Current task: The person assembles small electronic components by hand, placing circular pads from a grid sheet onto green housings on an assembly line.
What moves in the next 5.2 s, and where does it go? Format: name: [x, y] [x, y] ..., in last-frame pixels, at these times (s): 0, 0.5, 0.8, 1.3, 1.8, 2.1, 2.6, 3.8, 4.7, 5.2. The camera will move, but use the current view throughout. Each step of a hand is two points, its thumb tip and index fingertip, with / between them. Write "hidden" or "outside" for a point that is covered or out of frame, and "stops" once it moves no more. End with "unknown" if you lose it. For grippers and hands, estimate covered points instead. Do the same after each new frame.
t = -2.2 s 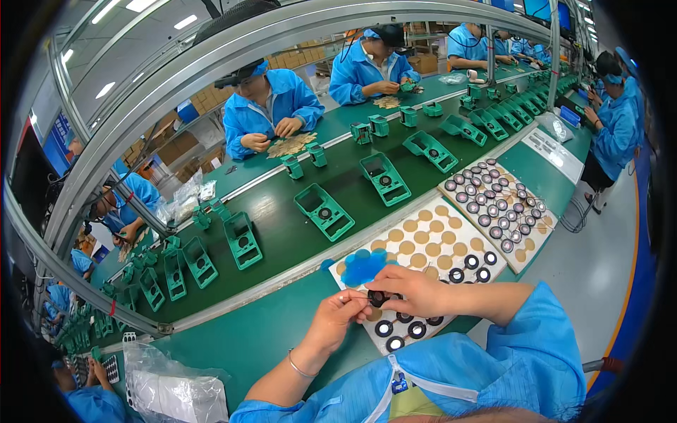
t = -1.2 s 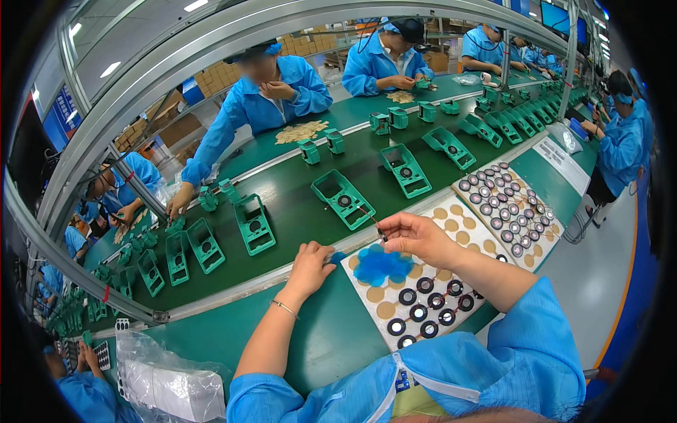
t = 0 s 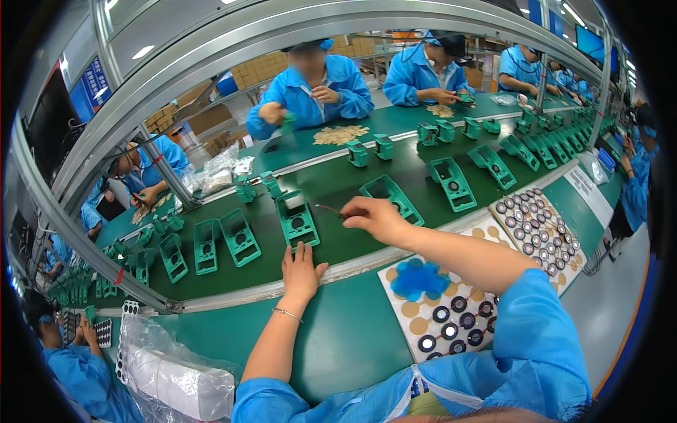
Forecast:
round black speaker with wires: [344, 216] [304, 229] [306, 229] [312, 228] [313, 228] hidden hidden [342, 220] stops
round black speaker with wires: [441, 314] [441, 314] [441, 314] [441, 314] [441, 314] [441, 314] [441, 314] [438, 296] [452, 320] [438, 315]
green plastic housing: [297, 221] [299, 226] [301, 226] [305, 226] [308, 226] [309, 223] [324, 224] [341, 216] stops
round blue backing film: hidden hidden hidden hidden hidden hidden hidden [436, 294] [403, 283] hidden
left hand: [322, 265]/[306, 246] [332, 276]/[320, 265] [334, 276]/[323, 264] [339, 277]/[327, 264] [342, 279]/[329, 263] [337, 278]/[331, 263] [323, 248]/[316, 241] [423, 317]/[428, 305] [402, 295]/[402, 291] [431, 330]/[441, 296]
right hand: [347, 223]/[344, 214] [312, 234]/[304, 229] [315, 233]/[307, 230] [321, 232]/[312, 230] [324, 234]/[314, 228] [323, 245]/[316, 227] [425, 211]/[419, 204] [444, 304]/[444, 309] [460, 327]/[464, 331] [444, 320]/[446, 322]

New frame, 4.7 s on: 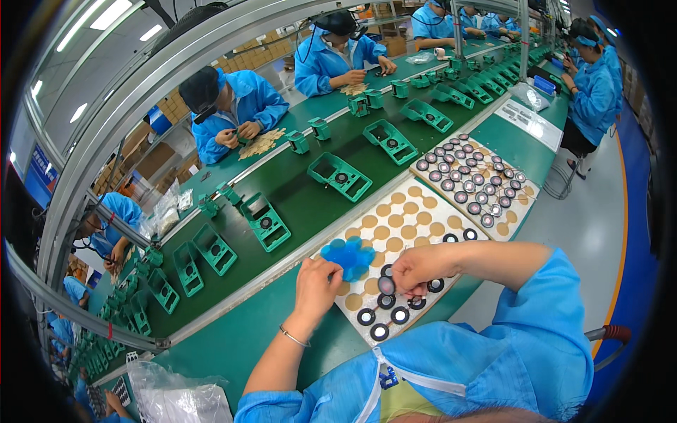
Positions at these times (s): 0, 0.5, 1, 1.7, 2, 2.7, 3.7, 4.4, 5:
round black speaker with wires: [386, 284] [362, 283] [271, 266] [230, 240] [238, 252] [240, 249] hidden [245, 245] [245, 245]
round black speaker with wires: [377, 279] [377, 279] [377, 279] [377, 279] [377, 279] [377, 279] [377, 279] [377, 279] [361, 301]
green plastic housing: [215, 251] [215, 251] [215, 251] [240, 247] [245, 245] [243, 245] [237, 241] [244, 244] [244, 244]
left hand: [338, 273]/[337, 269] [364, 299]/[360, 265] [270, 268]/[284, 258] [278, 273]/[258, 261] unknown
right hand: [399, 290]/[405, 292] [375, 287]/[380, 288] [285, 273]/[273, 255] [244, 244]/[235, 236] [251, 251]/[243, 250] [258, 246]/[249, 247] [345, 237]/[341, 231] [386, 275]/[385, 265] [367, 306]/[371, 314]

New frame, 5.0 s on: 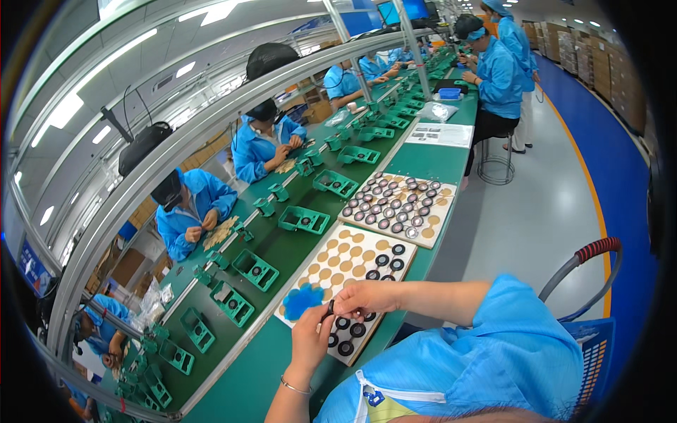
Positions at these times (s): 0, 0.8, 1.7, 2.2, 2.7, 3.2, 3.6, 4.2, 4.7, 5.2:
round black speaker with wires: [330, 308] [333, 306] [330, 314] [325, 315] [327, 308] [318, 306] [266, 322] [224, 296] [231, 315] [233, 312]
green plastic housing: [198, 330] [198, 330] [198, 330] [198, 330] [198, 330] [198, 330] [198, 330] [206, 315] [223, 313] [226, 310]
round blue backing film: hidden hidden hidden [321, 313] [298, 306] hidden hidden hidden hidden hidden
left hand: [333, 318]/[329, 306] [327, 314]/[328, 312] [322, 317]/[323, 318] [321, 318]/[322, 320] [305, 316]/[303, 314] [310, 316]/[300, 297] [260, 321]/[255, 308] [245, 328]/[227, 322] [264, 333]/[248, 323] [266, 332]/[250, 321]
right hand: [335, 309]/[342, 316] [336, 306]/[339, 313] [332, 312]/[334, 316] [331, 315]/[333, 317] [335, 304]/[338, 309] [319, 299]/[326, 305] [269, 328]/[259, 316] [225, 304]/[219, 292] [235, 316]/[227, 314] [239, 313]/[232, 314]

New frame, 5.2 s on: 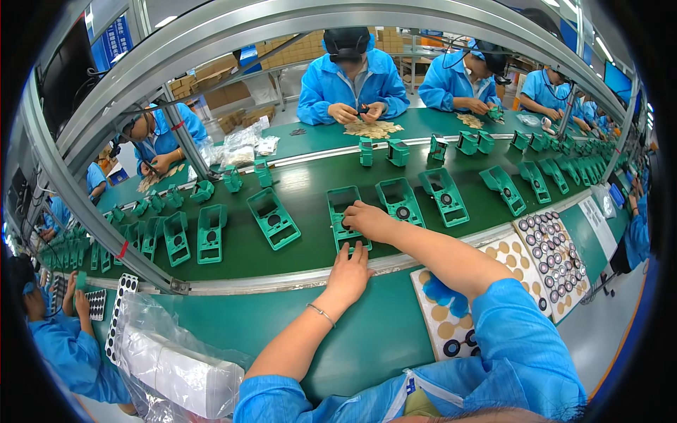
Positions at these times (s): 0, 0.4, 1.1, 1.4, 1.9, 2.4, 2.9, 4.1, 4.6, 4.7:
round black speaker with wires: [347, 222] [352, 221] [365, 219] stops
round black speaker with wires: [451, 348] [451, 348] [451, 348] [451, 348] [451, 348] [451, 348] [451, 348] [435, 343] [453, 317] [455, 314]
green plastic housing: [348, 219] [348, 218] [389, 225] stops
round blue backing film: hidden hidden hidden hidden hidden hidden hidden [433, 342] [450, 313] [451, 311]
left hand: [370, 272]/[363, 248] [372, 272]/[366, 248] [422, 371]/[430, 364] [422, 401]/[426, 398] [441, 391]/[453, 377] outside unknown
right hand: [355, 229]/[347, 224] [357, 237]/[350, 224] [441, 416]/[418, 410] [452, 415]/[442, 412] [524, 283]/[516, 275] outside [555, 421]/outside [449, 345]/[445, 340] [450, 328]/[447, 336] [450, 327]/[449, 333]

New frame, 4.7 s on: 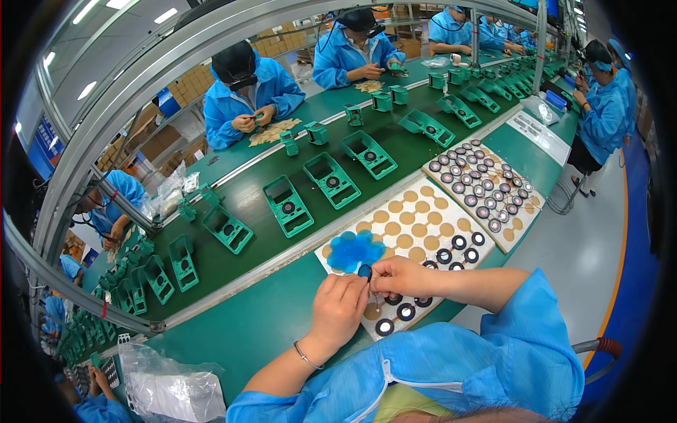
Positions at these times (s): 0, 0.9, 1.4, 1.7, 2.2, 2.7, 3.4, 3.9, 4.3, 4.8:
round black speaker with wires: [365, 273] [374, 281] [373, 268] [352, 278] [276, 256] [266, 197] [250, 227] stops
green plastic housing: [226, 229] [226, 229] [226, 229] [226, 229] [226, 229] [237, 221] [251, 223] stops
round blue backing film: [364, 271] [363, 254] hidden hidden hidden hidden hidden hidden hidden hidden
left hand: [364, 291]/[363, 280] [367, 265]/[364, 265] [373, 277]/[370, 258] [376, 281]/[372, 251] [291, 253]/[297, 238] [287, 243]/[265, 228] [295, 265]/[280, 244] [298, 264]/[284, 242] [301, 263]/[286, 240] [300, 260]/[287, 237]
right hand: [371, 286]/[374, 291] [401, 278]/[404, 278] [408, 258]/[407, 260] [395, 259]/[396, 261] [303, 260]/[289, 242] [286, 199]/[287, 189] [269, 227]/[263, 224] [275, 226]/[269, 223] [284, 229]/[269, 220] [286, 225]/[269, 216]

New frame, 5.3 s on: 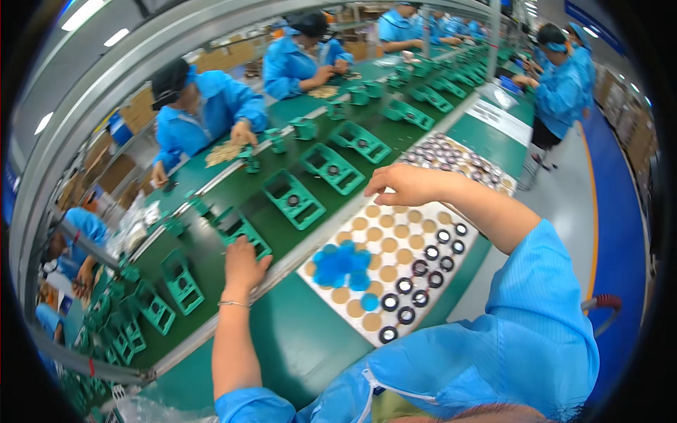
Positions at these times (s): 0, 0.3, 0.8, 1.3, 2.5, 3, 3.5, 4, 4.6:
round black speaker with wires: [389, 302] [389, 302] [389, 302] [389, 302] [371, 280] [367, 285] [389, 282] [283, 293] [215, 281]
round blue backing film: hidden hidden hidden hidden [366, 276] [361, 282] [325, 270] hidden hidden
left hand: [267, 260]/[250, 249] [266, 251]/[254, 247] [328, 288]/[323, 276] [371, 313]/[369, 301] [369, 294]/[370, 285] [362, 295]/[363, 292] [336, 285]/[335, 277] [297, 309]/[280, 277] [208, 281]/[220, 273]
right hand: [379, 199]/[369, 194] [419, 261]/[416, 257] [402, 300]/[396, 295] [401, 298]/[393, 289] [375, 288]/[379, 292] [374, 294]/[377, 297] [405, 283]/[408, 286] [289, 277]/[293, 288] [224, 288]/[217, 270]

